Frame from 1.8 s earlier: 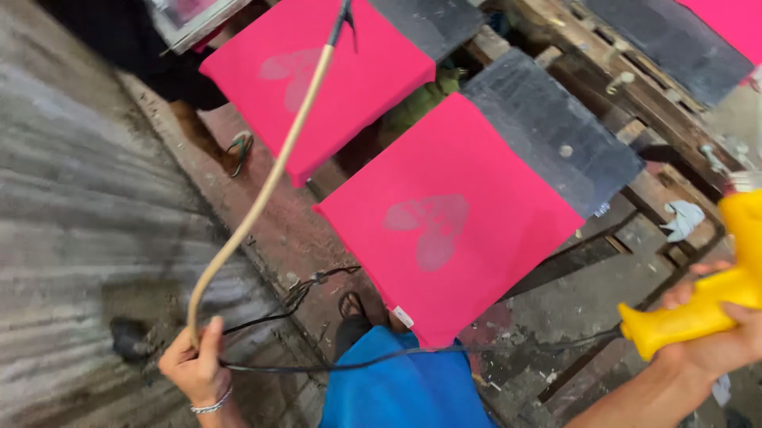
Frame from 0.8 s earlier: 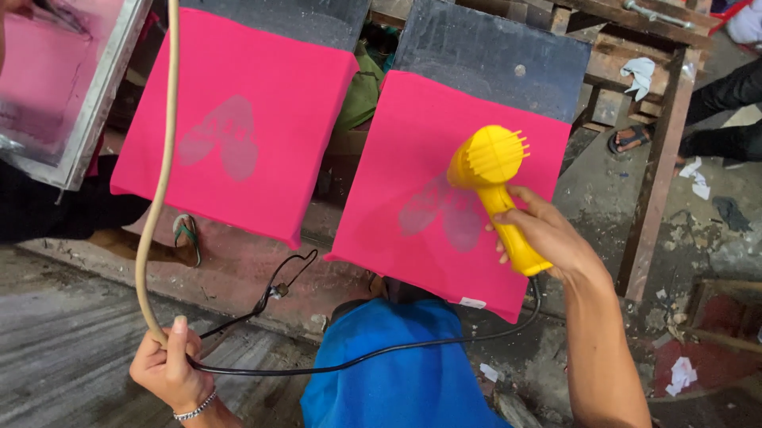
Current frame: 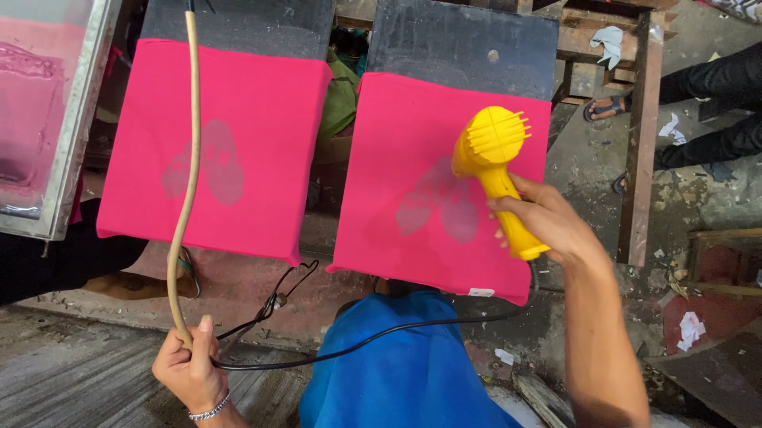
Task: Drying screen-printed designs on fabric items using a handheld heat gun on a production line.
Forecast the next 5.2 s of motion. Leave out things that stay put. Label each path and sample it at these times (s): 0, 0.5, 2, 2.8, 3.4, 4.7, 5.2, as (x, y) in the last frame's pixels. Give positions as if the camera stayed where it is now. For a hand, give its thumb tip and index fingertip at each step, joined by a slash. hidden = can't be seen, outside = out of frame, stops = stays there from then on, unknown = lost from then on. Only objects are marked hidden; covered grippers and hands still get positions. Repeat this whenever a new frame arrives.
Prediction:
yellow heat gun: (493, 164) (500, 162) (497, 200) (511, 233) (492, 205) (491, 189) (518, 232)
beige and black power cord: (180, 232) (205, 226) (235, 214) (238, 214) (239, 217) (229, 223) (244, 213)
left hand: (206, 319)/(205, 354) (227, 310)/(228, 334) (256, 286)/(252, 315) (261, 289)/(257, 317) (262, 290)/(256, 319) (254, 297)/(250, 327) (266, 288)/(259, 317)
right hand: (491, 205)/(484, 193) (508, 199)/(493, 188) (503, 241)/(489, 212) (525, 270)/(506, 237) (500, 245)/(486, 211) (502, 231)/(486, 200) (533, 269)/(520, 225)

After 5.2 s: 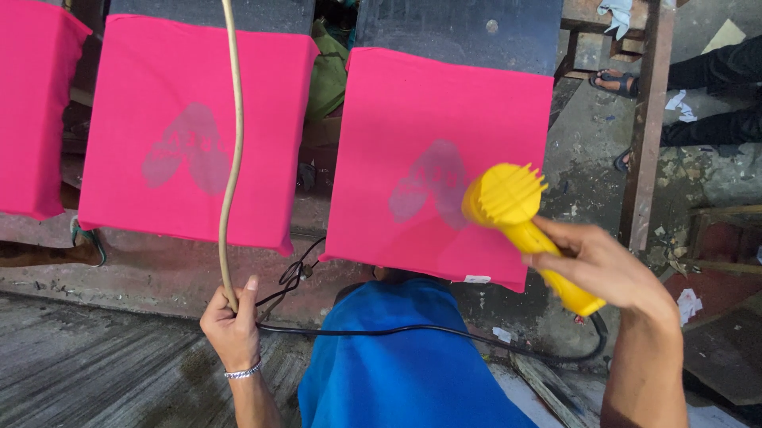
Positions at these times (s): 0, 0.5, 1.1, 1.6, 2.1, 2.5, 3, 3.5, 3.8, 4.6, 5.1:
yellow heat gun: (513, 220) (478, 136) (483, 173) (508, 231) (491, 139) (440, 211) (375, 148) (189, 179) (161, 177) (144, 148) (148, 114)
beige and black power cord: (226, 204) (215, 215) (223, 207) (239, 192) (248, 193) (248, 198) (179, 181) outside outside outside outside
left hand: (253, 281)/(247, 311) (245, 291)/(243, 321) (250, 283)/(245, 314) (266, 265)/(261, 295) (276, 266)/(273, 296) (279, 267)/(275, 299) (176, 261)/(191, 292) outside outside outside outside
right hand: (529, 259)/(516, 212) (487, 180)/(473, 149) (493, 215)/(479, 181) (524, 269)/(506, 230) (504, 180)/(485, 147) (469, 240)/(437, 209) (399, 212)/(378, 175) (189, 235)/(212, 185) (153, 235)/(187, 185) (137, 199)/(174, 156) (143, 168)/(176, 123)

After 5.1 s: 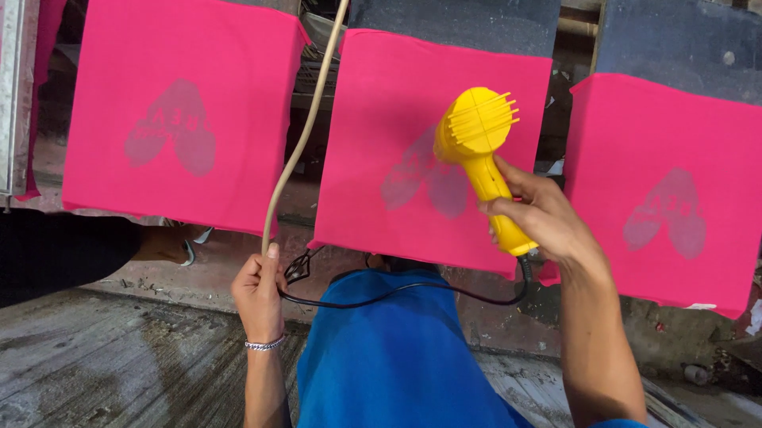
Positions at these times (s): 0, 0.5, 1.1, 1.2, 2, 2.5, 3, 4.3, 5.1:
yellow heat gun: (479, 149) (450, 166) (470, 114) (478, 119) (480, 117) (484, 185) (421, 209) (460, 131) (443, 178)
beige and black power cord: (286, 172) (275, 175) (280, 173) (280, 172) (282, 166) (283, 162) (276, 165) stops
left hand: (273, 247)/(281, 273) (265, 250)/(274, 277) (266, 252)/(278, 279) (266, 251)/(279, 277) (265, 248)/(274, 277) (269, 240)/(278, 267) (265, 241)/(275, 266) stops
right hand: (485, 204)/(493, 156) (465, 220)/(464, 168) (476, 173)/(481, 124) (484, 177)/(491, 128) (491, 175)/(478, 129) (503, 239)/(487, 194) (449, 256)/(431, 205) (476, 187)/(463, 141) (470, 224)/(460, 171)

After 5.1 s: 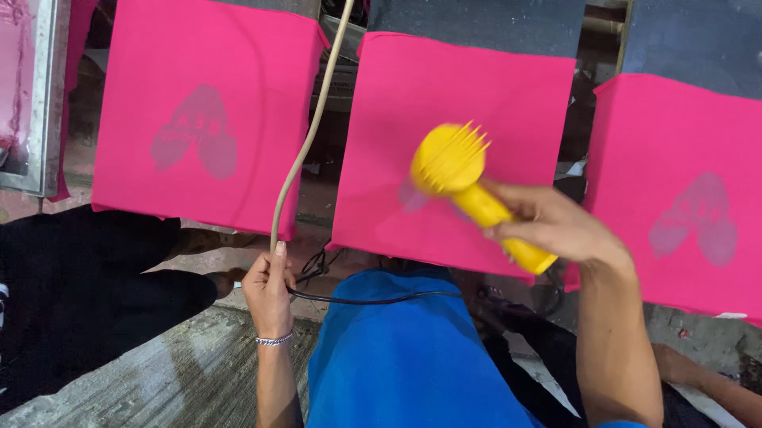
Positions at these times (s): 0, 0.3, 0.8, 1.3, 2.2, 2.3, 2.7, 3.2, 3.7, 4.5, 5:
yellow heat gun: (464, 182) (477, 181) (524, 226) (503, 124) (447, 206) (459, 203) (505, 187) (560, 137) (522, 116) (431, 138) (489, 251)
beige and black power cord: (294, 170) (297, 168) (305, 166) (300, 168) (297, 170) (298, 170) (301, 170) (278, 166) (194, 186) (112, 157) (169, 141)
left hand: (280, 246)/(292, 269) (282, 246)/(293, 269) (289, 245)/(298, 271) (284, 250)/(292, 274) (285, 245)/(295, 271) (285, 246)/(296, 271) (287, 248)/(295, 272) (268, 253)/(283, 277) (213, 264)/(240, 276) (100, 240)/(126, 261) (136, 228)/(146, 252)
right hand: (492, 229)/(482, 175) (497, 244)/(482, 190) (554, 277)/(535, 219) (514, 180)/(510, 128) (489, 238)/(468, 187) (493, 241)/(470, 190) (530, 237)/(516, 190) (563, 202)/(571, 143) (530, 190)/(531, 125) (398, 188)/(416, 144) (424, 256)/(453, 233)

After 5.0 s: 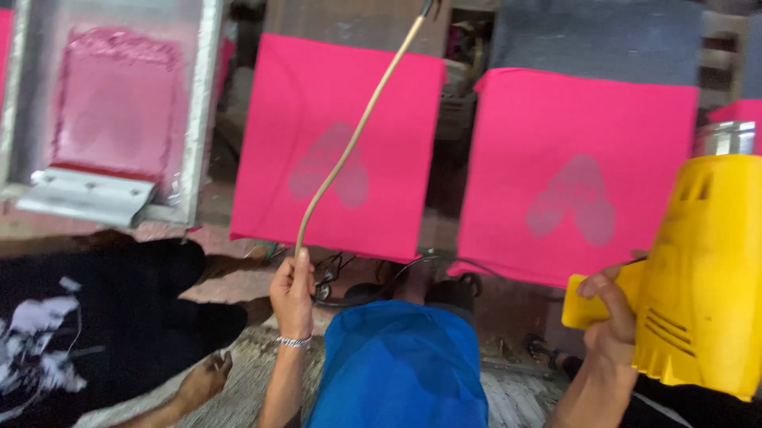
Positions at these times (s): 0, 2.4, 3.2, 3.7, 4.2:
yellow heat gun: (688, 276) hidden outside outside outside
beige and black power cord: (333, 174) outside outside outside outside
left hand: (304, 256)/(309, 279) outside outside outside outside

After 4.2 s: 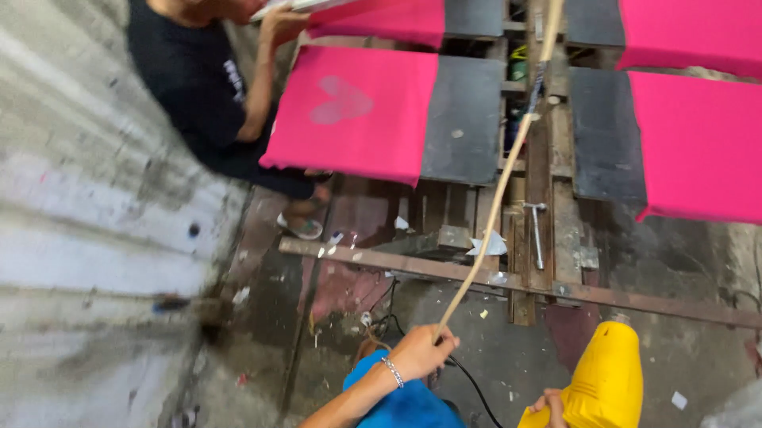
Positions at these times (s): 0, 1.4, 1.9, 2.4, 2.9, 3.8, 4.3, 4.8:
yellow heat gun: (601, 380) (611, 272) (612, 275) stops
beige and black power cord: (491, 226) (485, 179) (475, 182) (478, 179) (478, 176) (477, 181) stops
left hand: (456, 341)/(451, 352) (446, 280)/(443, 279) stops
right hand: (549, 389)/(544, 401) (590, 287)/(615, 291) (586, 292)/(614, 295) (593, 293)/(616, 294) (596, 291)/(612, 295) (597, 286)/(609, 290) (599, 290)/(609, 295) (589, 298)/(613, 298)

